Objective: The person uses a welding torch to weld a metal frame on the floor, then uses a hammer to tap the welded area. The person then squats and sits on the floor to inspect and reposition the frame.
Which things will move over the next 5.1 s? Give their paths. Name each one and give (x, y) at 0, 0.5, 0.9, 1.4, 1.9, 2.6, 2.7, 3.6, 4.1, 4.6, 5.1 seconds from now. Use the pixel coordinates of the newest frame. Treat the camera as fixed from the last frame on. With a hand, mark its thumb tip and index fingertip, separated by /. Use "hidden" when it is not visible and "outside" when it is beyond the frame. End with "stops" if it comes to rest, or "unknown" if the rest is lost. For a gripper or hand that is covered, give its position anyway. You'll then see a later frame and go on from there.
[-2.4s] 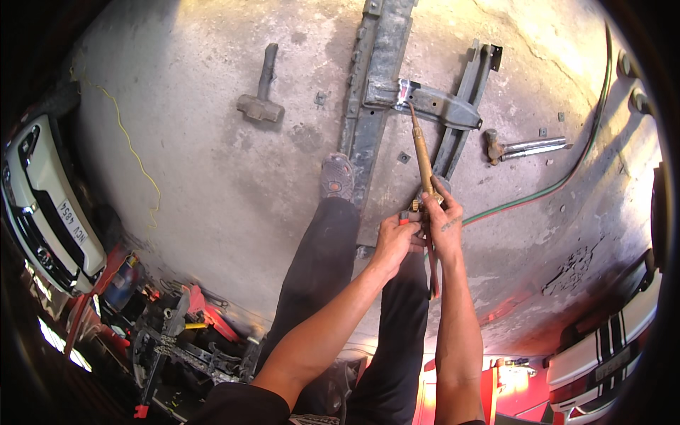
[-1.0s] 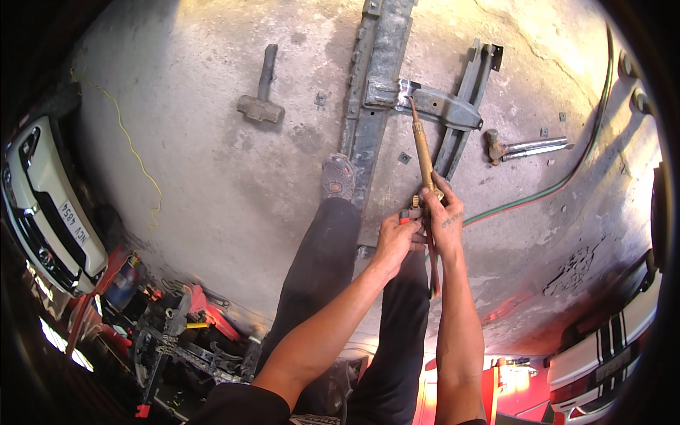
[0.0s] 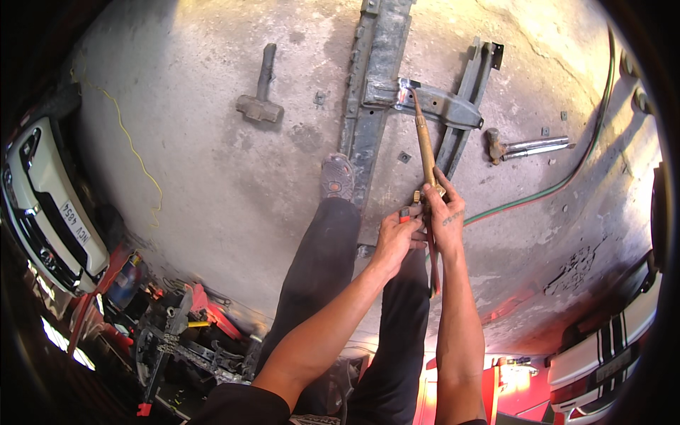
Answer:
right hand: (427, 187)/(434, 172) (428, 179)/(434, 165) (428, 174)/(434, 161) (429, 176)/(436, 160) (423, 190)/(435, 166) (425, 192)/(437, 167) (426, 192)/(437, 167) (425, 197)/(437, 172) stops

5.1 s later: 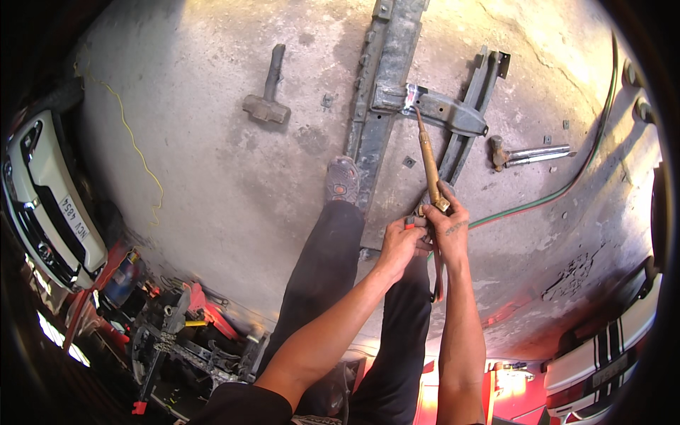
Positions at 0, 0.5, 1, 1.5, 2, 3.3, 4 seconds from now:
brass gas welding torch: (432, 184) (433, 181) (434, 177) (436, 175) (437, 168) (436, 171) (435, 177)
left hand: (423, 228)/(430, 225) (424, 226)/(430, 221) (423, 225)/(431, 216) stops
right hand: (429, 205)/(440, 183) (433, 197)/(440, 183) (435, 192)/(440, 178) (435, 189)/(441, 175) (437, 182)/(444, 167) (436, 186)/(442, 174) (436, 190)/(442, 177)

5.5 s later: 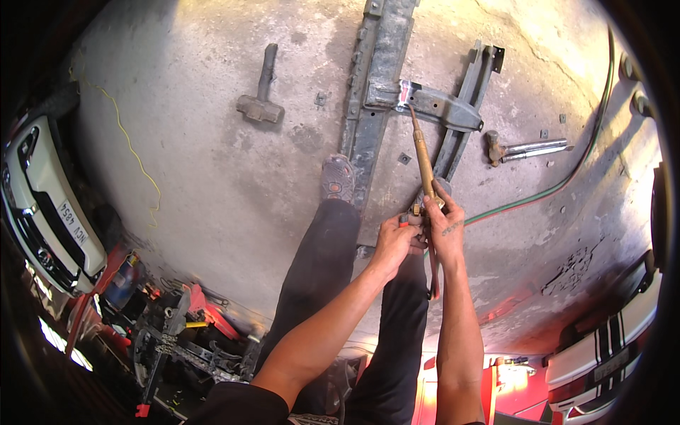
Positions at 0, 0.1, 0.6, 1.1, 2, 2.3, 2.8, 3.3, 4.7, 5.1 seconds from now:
brass gas welding torch: (427, 183) (427, 183) (425, 185) (425, 185) (424, 186) (426, 180) (428, 174) (428, 173) (431, 169) (431, 169)
left hand: (419, 226)/(424, 223) (418, 226)/(424, 222) (417, 228)/(422, 223) (417, 228)/(422, 223) (417, 228)/(422, 223) (416, 225)/(422, 219) (417, 222)/(424, 214) (417, 221)/(423, 210) stops
right hand: (427, 199)/(434, 185) (427, 198)/(433, 184) (425, 199)/(431, 185) (425, 199)/(431, 185) (424, 199)/(430, 186) (427, 196)/(433, 181) (429, 190)/(435, 177) (428, 187)/(434, 174) stops

